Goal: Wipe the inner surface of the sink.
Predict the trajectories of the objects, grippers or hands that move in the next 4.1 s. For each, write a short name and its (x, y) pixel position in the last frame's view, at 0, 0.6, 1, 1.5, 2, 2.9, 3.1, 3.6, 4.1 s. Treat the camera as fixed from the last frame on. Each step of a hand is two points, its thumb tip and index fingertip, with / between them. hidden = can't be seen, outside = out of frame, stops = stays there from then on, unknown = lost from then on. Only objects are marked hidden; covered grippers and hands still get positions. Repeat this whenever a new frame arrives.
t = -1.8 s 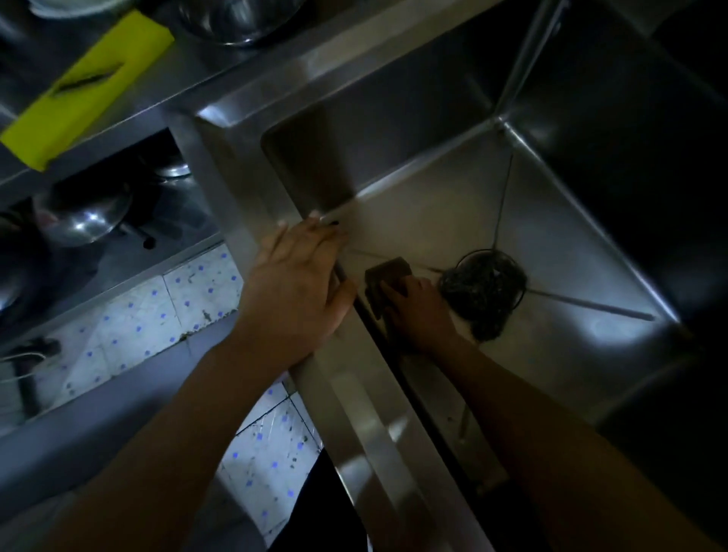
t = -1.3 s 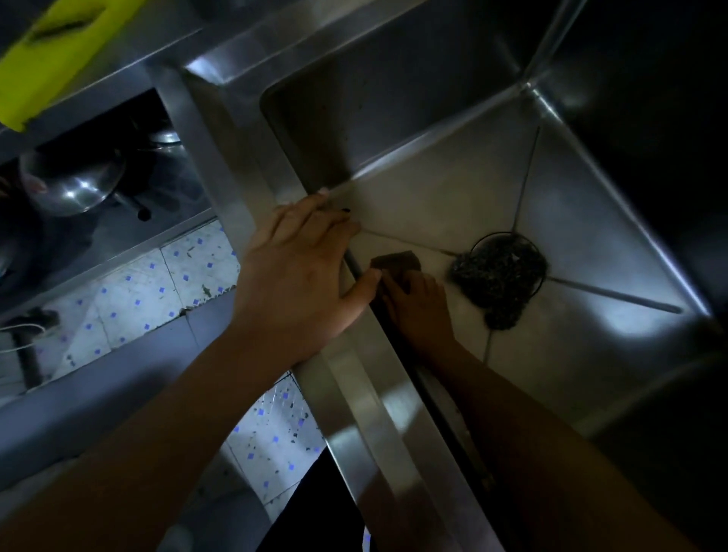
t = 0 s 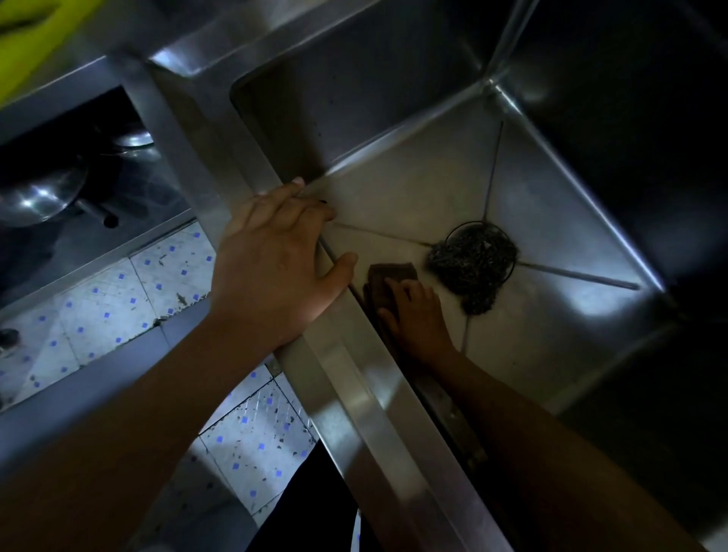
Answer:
gray cleaning cloth: (390, 287) (388, 273) (402, 312) (392, 288) (440, 359) (478, 366) (501, 354) (476, 360) (489, 365)
left hand: (352, 250)/(328, 214) (350, 250)/(325, 215) (351, 250)/(325, 211) (351, 248)/(323, 209) (403, 312)/(380, 259) (401, 312)/(369, 282) (395, 315)/(363, 291) (394, 316)/(365, 291) (386, 320)/(363, 295)
right hand: (382, 312)/(391, 282) (379, 299)/(390, 271) (399, 344)/(408, 317) (386, 313)/(395, 283) (437, 394)/(443, 346) (464, 376)/(499, 353) (492, 348)/(530, 332) (465, 362)/(502, 343) (485, 353)/(529, 344)

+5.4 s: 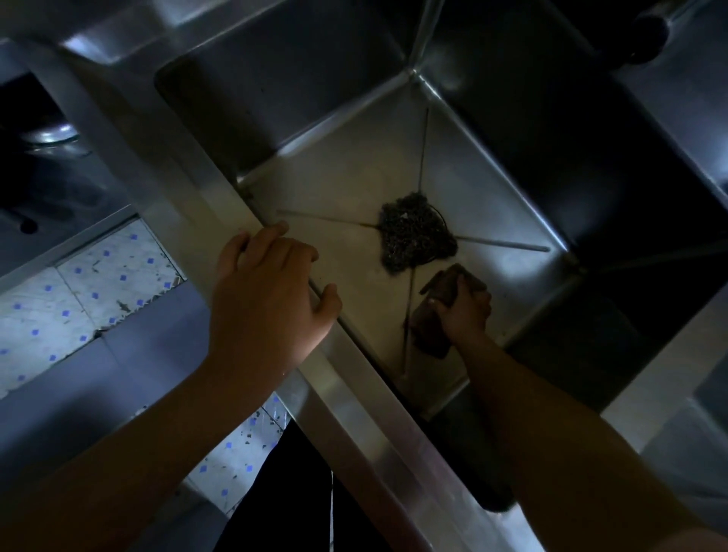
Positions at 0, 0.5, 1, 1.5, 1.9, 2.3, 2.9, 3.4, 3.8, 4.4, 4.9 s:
gray cleaning cloth: (444, 305) (399, 307) (344, 272) (317, 223) (309, 247) (265, 188) (281, 198) (273, 166) (294, 201) (292, 208) (289, 209)
left hand: (329, 286)/(306, 271) (327, 286)/(315, 261) (262, 185)/(255, 168) (263, 184)/(254, 169) (260, 182)/(246, 174) (263, 183)/(249, 177) (264, 183)/(249, 176) (261, 178)/(248, 174) (259, 183)/(249, 173) (260, 179)/(245, 175) (252, 182)/(244, 175)
right hand: (433, 300)/(462, 273) (387, 331)/(392, 296) (337, 293)/(336, 277) (312, 245)/(315, 226) (312, 277)/(307, 254) (253, 202)/(262, 207) (282, 224)/(274, 208) (261, 183)/(265, 180) (288, 224)/(291, 199) (296, 226)/(314, 200) (285, 217)/(297, 221)

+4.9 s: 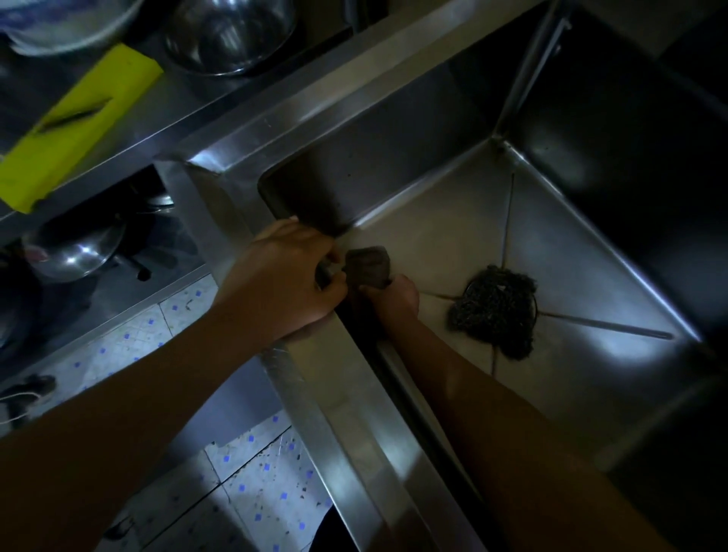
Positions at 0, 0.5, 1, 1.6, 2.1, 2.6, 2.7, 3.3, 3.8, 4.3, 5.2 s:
gray cleaning cloth: (365, 279) (393, 289) (443, 321) (527, 379) (540, 169) (536, 100) (544, 82) (558, 59) (565, 64) (574, 47) (521, 133)
left hand: (339, 276)/(331, 265) (345, 277)/(346, 256) (350, 267)/(359, 236) (434, 292)/(462, 241) (466, 15)/outside outside outside (570, 3)/outside (564, 10)/outside (568, 4)/outside (559, 18)/outside
right hand: (361, 288)/(372, 290) (390, 288)/(408, 274) (451, 325)/(461, 314) (549, 379)/(582, 371) (542, 175)/(567, 176) (547, 87)/(565, 97) (553, 70)/(570, 77) (568, 58)/(569, 66) (581, 52)/(559, 83) (588, 7)/(578, 64) (530, 117)/(528, 139)

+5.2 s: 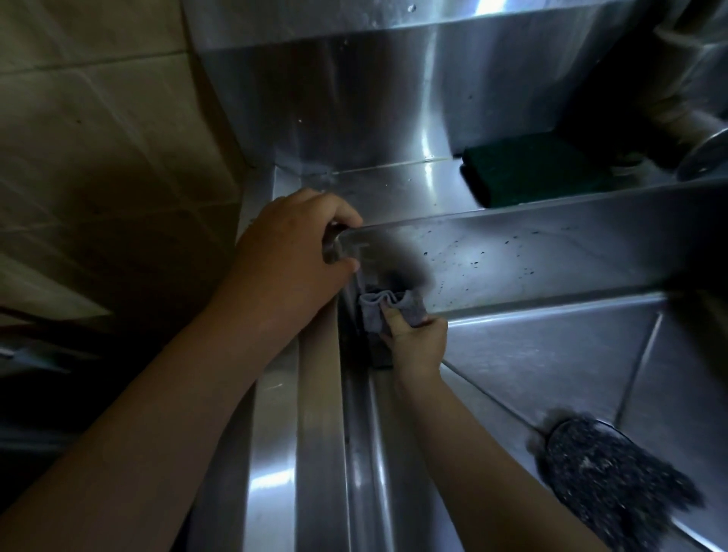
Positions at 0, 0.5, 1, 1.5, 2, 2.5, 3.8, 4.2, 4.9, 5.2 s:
gray cleaning cloth: (388, 320) (417, 248) (418, 302) (445, 306) (487, 280) (495, 250) (504, 265) (512, 257) (546, 265) (572, 236)
left hand: (362, 257)/(366, 220) (360, 257)/(364, 215) (360, 255)/(363, 216) (362, 249)/(361, 215) (457, 250)/(442, 227) (422, 260)/(415, 276) (430, 241)/(426, 268) (433, 237)/(425, 263) (447, 245)/(444, 269) (492, 238)/(486, 264)
right hand: (379, 305)/(396, 316) (413, 211)/(412, 250) (407, 287)/(423, 305) (436, 296)/(453, 315) (484, 264)/(484, 277) (493, 227)/(511, 248) (501, 248)/(506, 265) (508, 231)/(510, 251) (548, 247)/(545, 266) (581, 211)/(571, 234)

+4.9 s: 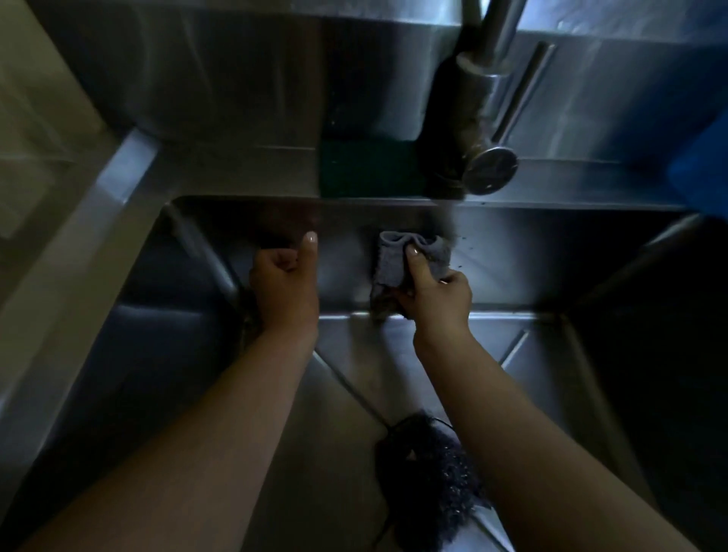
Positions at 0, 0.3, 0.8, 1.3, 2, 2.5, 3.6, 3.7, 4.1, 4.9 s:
gray cleaning cloth: (407, 267) (421, 240) (404, 265) (404, 295) (426, 275) (467, 249) (434, 299) (442, 289) (468, 247) (494, 267)
left hand: (307, 232)/(301, 254) (348, 232)/(339, 255) (361, 228)/(354, 251) (363, 229)/(359, 256) (359, 229)/(362, 260) (383, 233)/(387, 263) (417, 223)/(405, 257) (422, 221)/(407, 257) (420, 224)/(404, 249) (441, 230)/(439, 258)
right hand: (404, 249)/(412, 269) (421, 216)/(428, 240) (402, 251)/(425, 268) (405, 282)/(419, 299) (425, 249)/(436, 268) (485, 230)/(474, 237) (429, 273)/(445, 295) (438, 265)/(448, 288) (470, 217)/(479, 243) (497, 243)/(504, 260)

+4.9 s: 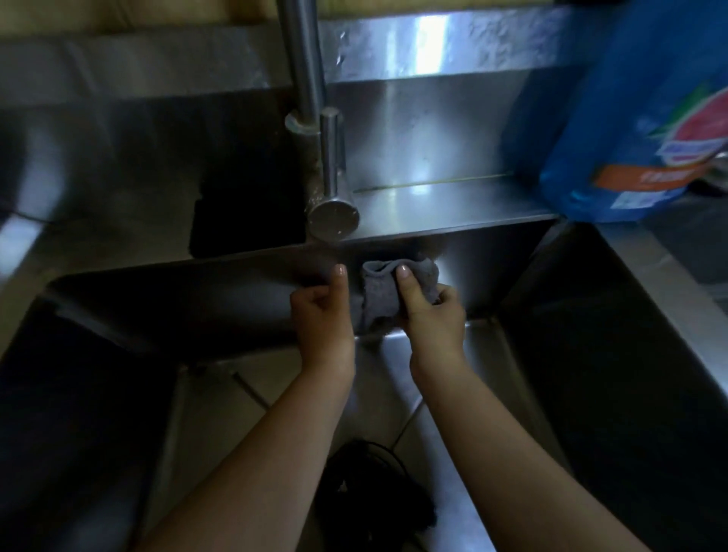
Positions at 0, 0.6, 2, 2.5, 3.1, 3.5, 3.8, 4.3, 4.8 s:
gray cleaning cloth: (396, 291) (402, 287) (449, 299) (461, 258) (446, 309) (449, 276) (454, 297) (511, 253) (476, 301)
left hand: (339, 264)/(343, 291) (360, 260)/(351, 283) (368, 258)/(375, 291) (394, 249)/(390, 278) (394, 250)/(388, 279) (394, 251)/(381, 276) (394, 250)/(392, 279) (421, 243)/(419, 272) (425, 246)/(422, 274)
right hand: (393, 269)/(407, 283) (402, 264)/(422, 281) (453, 278)/(464, 299) (467, 231)/(486, 253) (447, 293)/(467, 308) (446, 257)/(472, 272) (454, 280)/(471, 299) (518, 222)/(524, 238) (492, 280)/(502, 299)

